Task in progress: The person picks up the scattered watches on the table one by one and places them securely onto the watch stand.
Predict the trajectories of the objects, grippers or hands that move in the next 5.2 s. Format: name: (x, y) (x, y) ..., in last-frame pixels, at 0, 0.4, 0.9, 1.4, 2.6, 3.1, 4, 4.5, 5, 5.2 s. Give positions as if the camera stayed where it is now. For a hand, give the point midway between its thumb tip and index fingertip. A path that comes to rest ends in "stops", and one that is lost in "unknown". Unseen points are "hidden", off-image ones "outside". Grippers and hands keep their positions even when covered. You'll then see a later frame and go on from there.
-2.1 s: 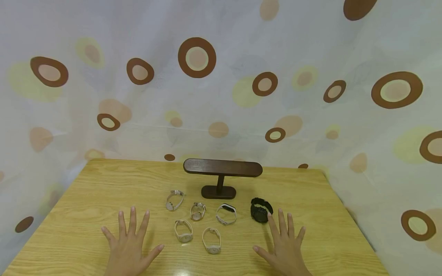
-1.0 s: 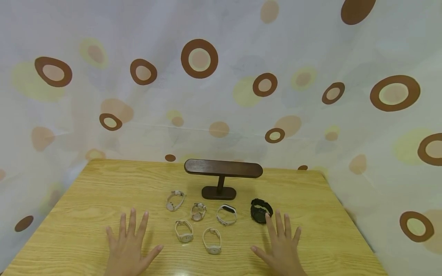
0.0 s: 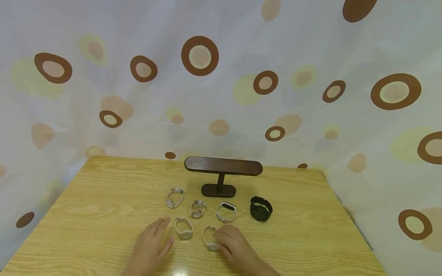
white-dial watch with cream strap: (211, 241) (210, 241) (210, 241) (213, 242) (215, 217) (214, 216) (222, 216) (232, 211) (242, 202) (248, 200)
left hand: (179, 224) (194, 231) (205, 234) (217, 236) (217, 216) (218, 215) (211, 204) (202, 182) (201, 169) (205, 165)
right hand: (219, 236) (215, 241) (216, 239) (218, 234) (221, 217) (218, 213) (226, 212) (234, 209) (245, 200) (251, 198)

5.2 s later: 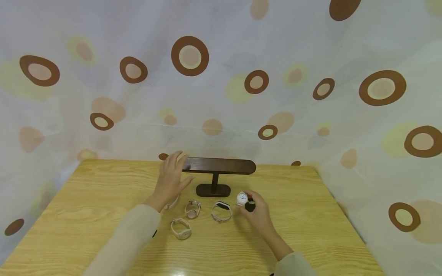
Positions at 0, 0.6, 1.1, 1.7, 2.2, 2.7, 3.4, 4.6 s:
white-dial watch with cream strap: (242, 199) (259, 183) (261, 175) (259, 170) (256, 167) (255, 167) (253, 166) (247, 167)
right hand: (245, 197) (261, 182) (262, 175) (261, 168) (259, 166) (257, 166) (254, 166) (248, 166)

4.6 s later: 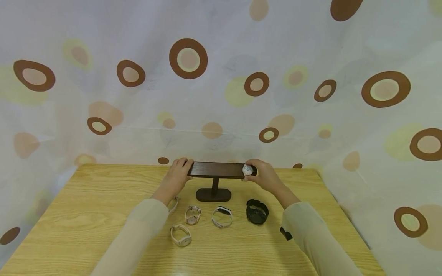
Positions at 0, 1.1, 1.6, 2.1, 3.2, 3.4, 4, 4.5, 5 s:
white-dial watch with cream strap: (247, 170) (240, 170) (238, 170) (234, 170) (225, 170) stops
right hand: (249, 170) (241, 171) (238, 172) (235, 171) (227, 171) (225, 171) (225, 170) (227, 169) (220, 183)

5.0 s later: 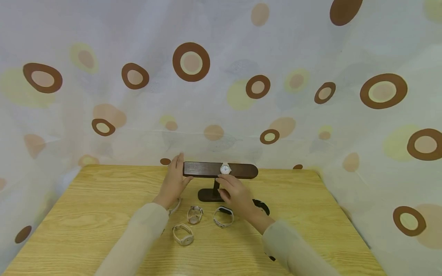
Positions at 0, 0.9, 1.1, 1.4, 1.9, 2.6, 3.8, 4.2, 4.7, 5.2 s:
rose-gold watch with link bracelet: (194, 216) (193, 216) (193, 217) (194, 216) (202, 213) (205, 205) (187, 189) (184, 186) (181, 182) (176, 177)
left hand: (195, 164) (198, 201) (200, 205) (201, 210) (205, 209) (208, 203) (191, 188) (188, 185) (185, 182) (180, 176)
right hand: (222, 183) (199, 213) (200, 213) (201, 213) (211, 203) (210, 203) (236, 178) (241, 174) (242, 170) (242, 170)

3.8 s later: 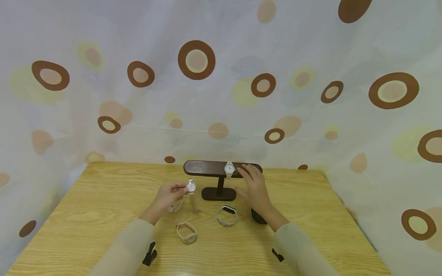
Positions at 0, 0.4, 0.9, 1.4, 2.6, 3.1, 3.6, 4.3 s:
rose-gold watch with link bracelet: (191, 187) (188, 184) (186, 181) (180, 175) (187, 166) stops
left hand: (195, 186) (192, 183) (189, 180) (184, 174) (190, 162) (194, 163) (197, 170) (198, 167)
right hand: (241, 177) (245, 173) (246, 170) stops

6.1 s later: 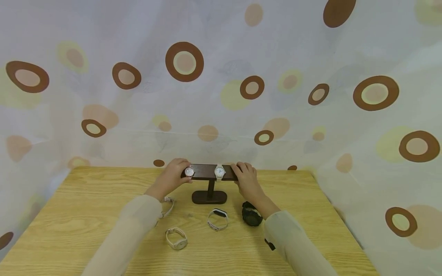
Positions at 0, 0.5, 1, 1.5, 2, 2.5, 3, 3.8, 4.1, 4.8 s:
rose-gold watch with link bracelet: (189, 172) (195, 172) (200, 172) (202, 172) (206, 172) stops
left hand: (198, 172) (204, 172) (208, 172) (211, 172) (215, 172) (216, 172) (215, 171) (205, 170) (199, 170) (182, 172)

